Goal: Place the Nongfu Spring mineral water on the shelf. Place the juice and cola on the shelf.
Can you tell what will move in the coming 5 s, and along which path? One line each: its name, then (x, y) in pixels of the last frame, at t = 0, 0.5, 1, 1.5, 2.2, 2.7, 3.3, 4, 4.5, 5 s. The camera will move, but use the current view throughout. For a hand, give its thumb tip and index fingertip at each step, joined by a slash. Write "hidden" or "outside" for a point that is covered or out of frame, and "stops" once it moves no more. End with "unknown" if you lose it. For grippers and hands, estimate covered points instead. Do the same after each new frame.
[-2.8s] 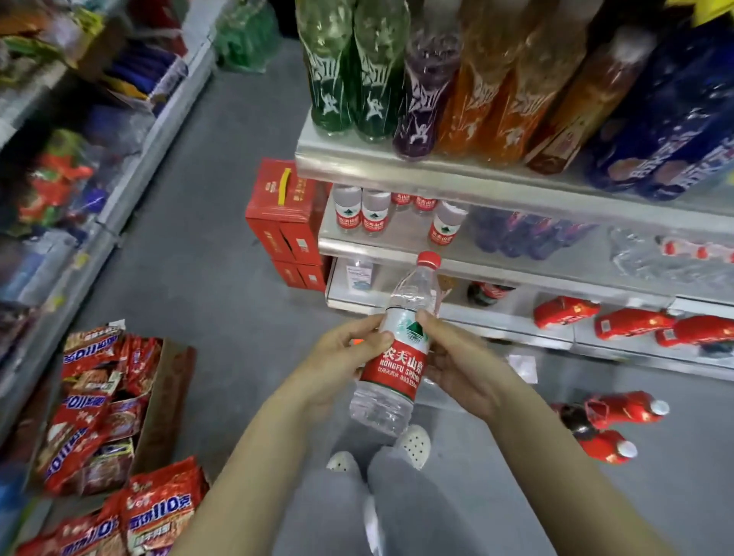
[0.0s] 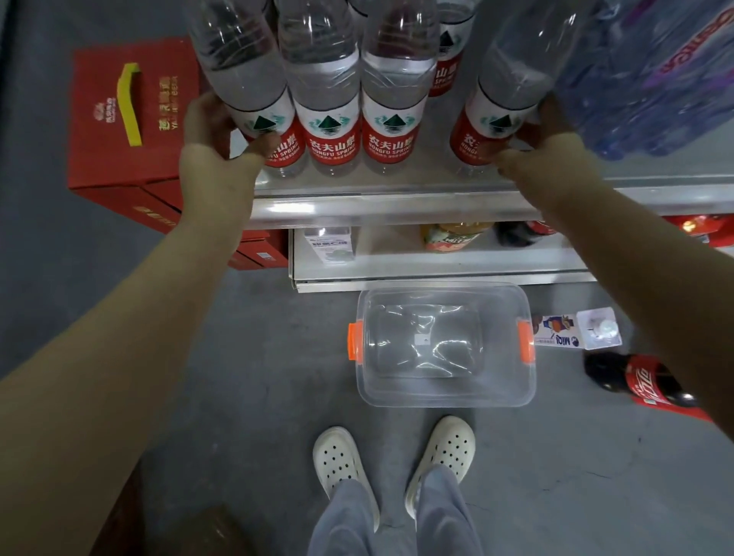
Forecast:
Nongfu Spring water bottle: (507, 92) (470, 94) (468, 89) (465, 106) (465, 106) (465, 106) (465, 106) hidden hidden hidden
red hawthorn juice bottle: (720, 341) (720, 341) (720, 341) (720, 341) (720, 341) (720, 341) (720, 341) (720, 341) (725, 335) (708, 328)
right hand: (483, 155)/(513, 94) (449, 156)/(479, 96) (445, 154)/(476, 98) unknown

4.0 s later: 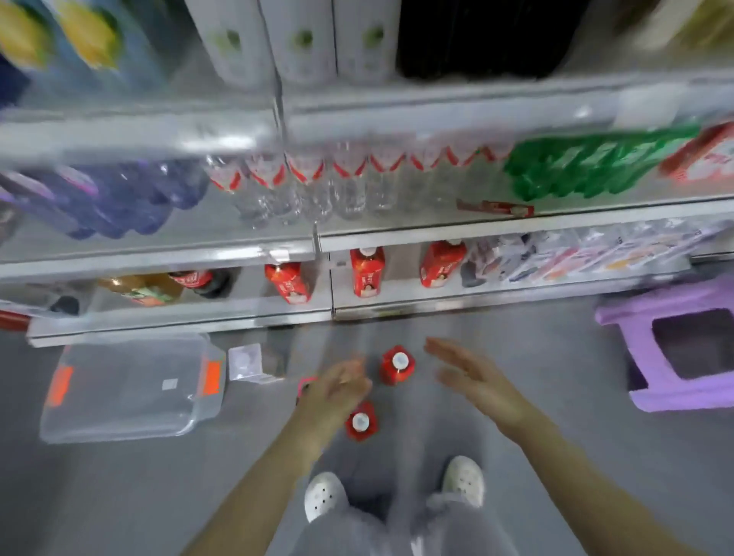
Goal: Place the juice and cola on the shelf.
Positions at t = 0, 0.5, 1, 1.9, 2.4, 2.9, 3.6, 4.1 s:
red hawthorn juice bottle: (397, 366) (397, 363) (390, 359) (390, 354) (404, 329) (410, 293) (404, 271) (407, 261)
left hand: (370, 384)/(369, 365) (391, 370)/(383, 362) (391, 359)/(390, 345) (389, 353)/(390, 329) (400, 328)/(406, 308) (406, 299)/(402, 270) (399, 283)/(389, 261) (395, 285)/(389, 270)
right hand: (434, 373)/(427, 346) (397, 375)/(394, 345) (391, 360)/(390, 334) (395, 350)/(396, 325) (414, 329)/(417, 303) (419, 303)/(419, 269) (414, 275)/(415, 256) (413, 279)/(415, 262)

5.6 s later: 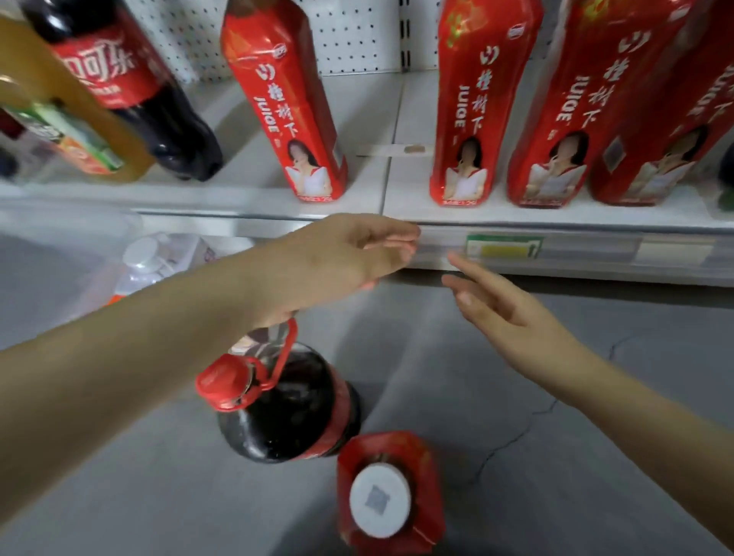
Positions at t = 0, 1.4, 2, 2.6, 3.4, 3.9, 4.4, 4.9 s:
red hawthorn juice bottle: (388, 493) (416, 392) (431, 360) (347, 85) (369, 86) stops
left hand: (411, 254)/(427, 230) (386, 288)/(399, 276) (423, 333)/(418, 319) (329, 113)/(331, 43) (348, 77)/(347, 45) (350, 54)/(343, 61) (311, 109)/(314, 76) (221, 268)/(250, 233)
right hand: (457, 297)/(445, 252) (435, 400)/(428, 321) (442, 346)/(450, 285) (359, 108)/outside (366, 92)/outside (367, 57)/(369, 0) (360, 84)/(365, 14) (280, 318)/(280, 238)

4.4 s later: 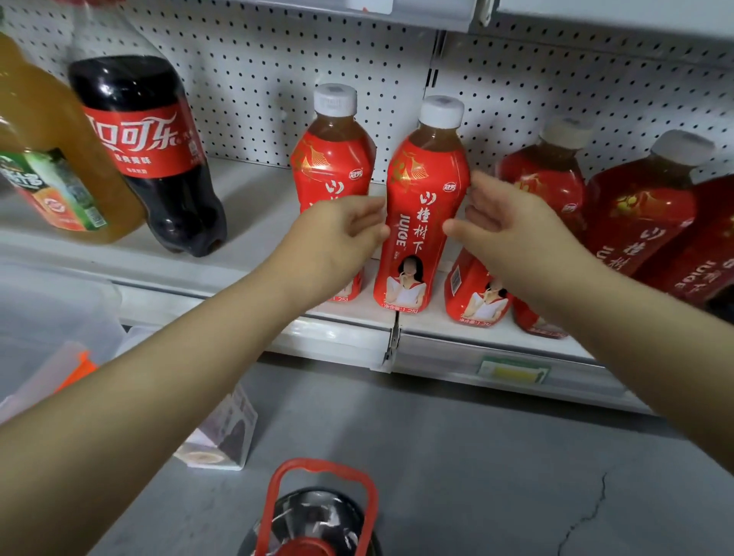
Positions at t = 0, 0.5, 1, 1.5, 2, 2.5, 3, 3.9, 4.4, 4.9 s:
large Coca-Cola bottle: (315, 527) (315, 527) outside (337, 489) (331, 463) (326, 460) (321, 459) (231, 191) (215, 171) (196, 176)
left hand: (382, 231)/(382, 200) (309, 416)/(332, 365) outside/(296, 478) (330, 466)/(323, 390) (312, 491)/(312, 380) (323, 489)/(323, 394) (317, 491)/(312, 404) (160, 237)/(148, 113) (148, 182)/(160, 103) (128, 195)/(138, 117)
right hand: (439, 222)/(447, 166) (371, 485)/(353, 367) outside/(309, 497) (383, 497)/(354, 403) (358, 471)/(353, 384) (356, 469)/(356, 392) (340, 454)/(336, 409) (201, 217)/(215, 95) (180, 168)/(188, 108) (141, 169)/(180, 91)

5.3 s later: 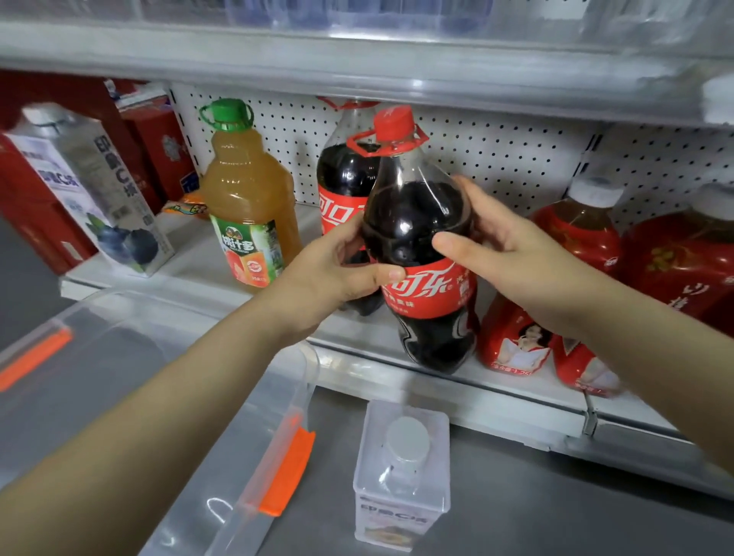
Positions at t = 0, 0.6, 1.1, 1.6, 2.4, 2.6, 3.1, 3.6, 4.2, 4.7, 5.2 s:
large Coca-Cola bottle: (421, 254) (428, 247) (457, 240) (452, 229) (451, 222) (452, 225) (453, 219) (453, 229) stops
passion fruit juice carton: (401, 476) (401, 476) (401, 476) (401, 476) (401, 476) (401, 476) (401, 476) (401, 476) (404, 460) (416, 464) (416, 467)
left hand: (396, 274)/(397, 224) (410, 247)/(382, 208) (439, 231)/(421, 189) (438, 263)/(405, 204) (441, 284)/(405, 259) (443, 284)/(405, 264) (443, 280)/(406, 259) (417, 469)/(391, 372) (416, 449)/(386, 374) (426, 443)/(403, 370) (422, 436)/(393, 372)
right hand: (437, 243)/(441, 170) (435, 213)/(441, 173) (472, 195)/(479, 184) (455, 245)/(492, 213) (465, 262)/(456, 250) (470, 260)/(452, 253) (466, 256)/(451, 253) (476, 522)/(437, 404) (438, 463)/(430, 370) (457, 456)/(442, 366) (448, 476)/(441, 375)

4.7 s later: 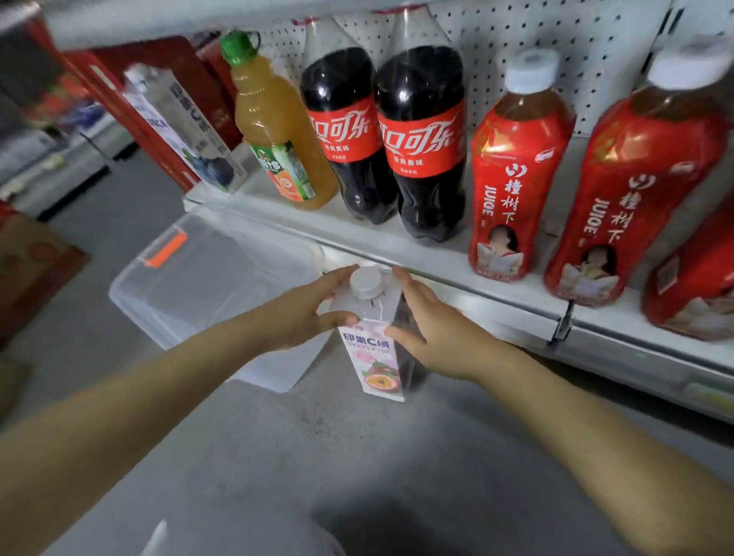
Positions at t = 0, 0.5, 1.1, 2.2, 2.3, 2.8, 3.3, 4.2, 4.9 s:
passion fruit juice carton: (374, 336) (372, 339) (151, 204) (166, 144) (171, 139) (200, 136) (201, 135) (202, 130) (206, 125)
left hand: (359, 315)/(361, 264) (361, 311)/(356, 265) (83, 139)/(117, 116) (151, 127)/(147, 94) (151, 114)/(152, 88) (207, 148)/(197, 118) (233, 162)/(198, 128) (241, 167)/(210, 132) (247, 161)/(211, 121)
right hand: (385, 328)/(393, 262) (367, 338)/(387, 268) (85, 152)/(146, 86) (173, 143)/(162, 93) (176, 130)/(171, 82) (197, 110)/(197, 61) (200, 113)/(200, 65) (201, 108)/(201, 66) (207, 102)/(209, 60)

